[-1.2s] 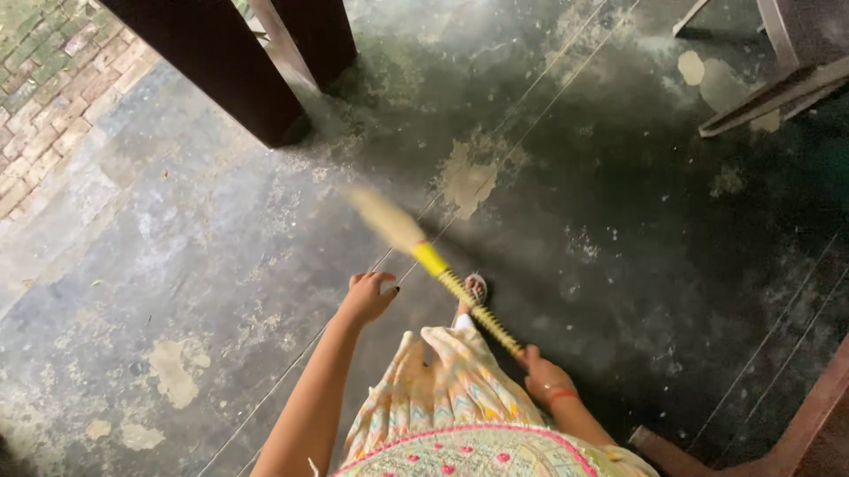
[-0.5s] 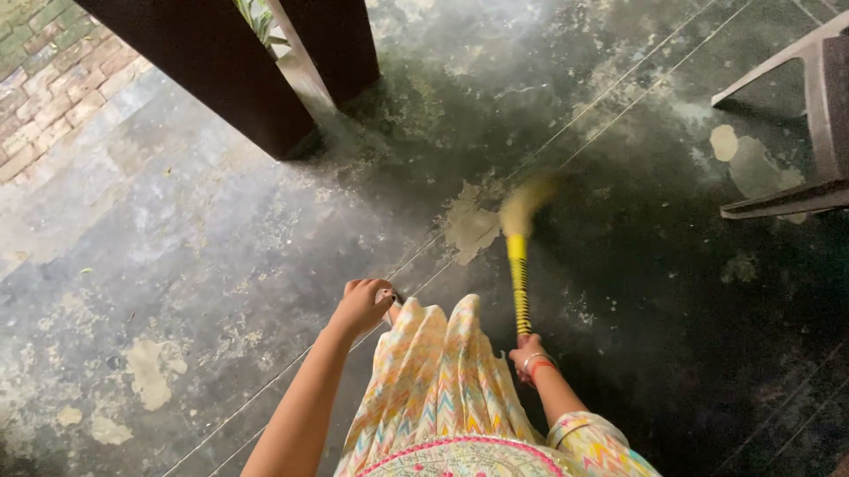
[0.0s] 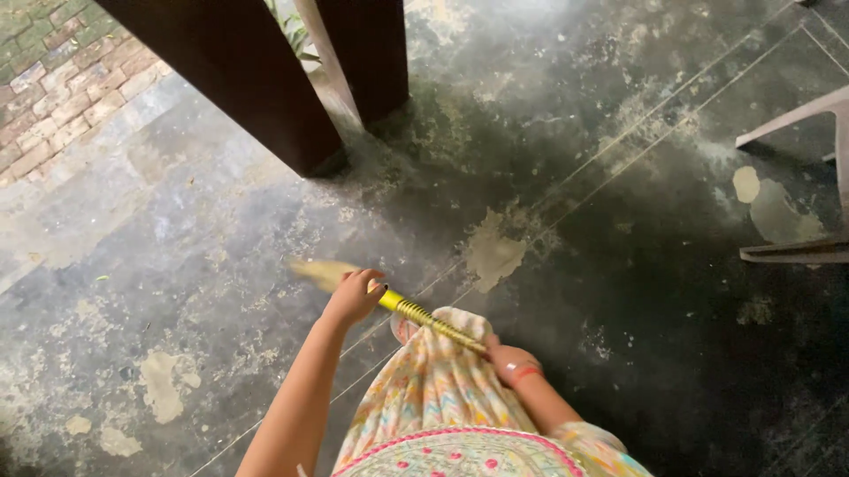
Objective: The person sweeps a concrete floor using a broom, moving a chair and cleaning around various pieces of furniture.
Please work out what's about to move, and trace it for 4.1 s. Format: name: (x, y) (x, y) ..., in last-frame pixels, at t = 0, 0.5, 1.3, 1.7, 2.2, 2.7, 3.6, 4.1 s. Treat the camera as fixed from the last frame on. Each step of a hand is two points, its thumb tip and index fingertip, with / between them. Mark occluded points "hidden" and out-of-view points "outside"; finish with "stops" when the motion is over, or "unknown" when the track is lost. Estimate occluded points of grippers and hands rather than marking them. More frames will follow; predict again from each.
grass broom with yellow and black handle: (393, 301) (546, 228) (423, 196) (515, 136) (359, 239) (400, 175) (360, 198) (379, 234)
left hand: (384, 291)/(383, 277) (369, 256)/(368, 244) (393, 209)/(389, 200) (369, 221)/(366, 211) (333, 217)/(330, 209) (324, 232)/(323, 226) (294, 255)/(295, 247) (348, 249)/(348, 240)
right hand: (494, 348)/(497, 354) (519, 296)/(527, 298) (531, 281)/(526, 257) (516, 215)/(529, 204) (451, 258)/(446, 254) (509, 261)/(487, 237) (412, 272)/(405, 244) (487, 314)/(478, 287)

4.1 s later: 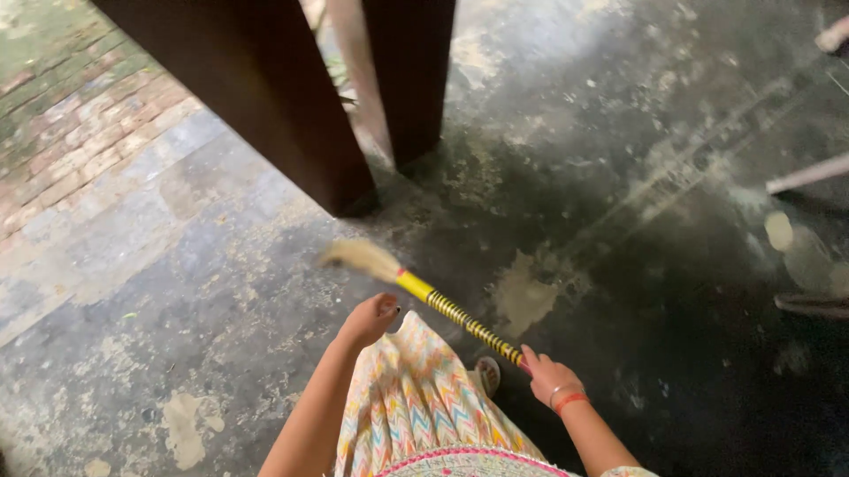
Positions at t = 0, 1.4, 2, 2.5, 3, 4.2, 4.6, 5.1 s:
grass broom with yellow and black handle: (419, 289) (420, 318) (547, 277) (383, 267) (507, 356) (380, 368) (448, 383) outside
left hand: (395, 310)/(392, 299) (410, 314)/(409, 302) (384, 327)/(385, 313) (346, 325)/(346, 314) (433, 387)/(431, 372) (345, 402)/(345, 382) (390, 422)/(389, 400) outside/(423, 456)
right hand: (534, 376)/(523, 347) (525, 402)/(519, 387) (525, 355)/(530, 361) (453, 337)/(455, 320) outside (445, 455)/(452, 437) outside outside

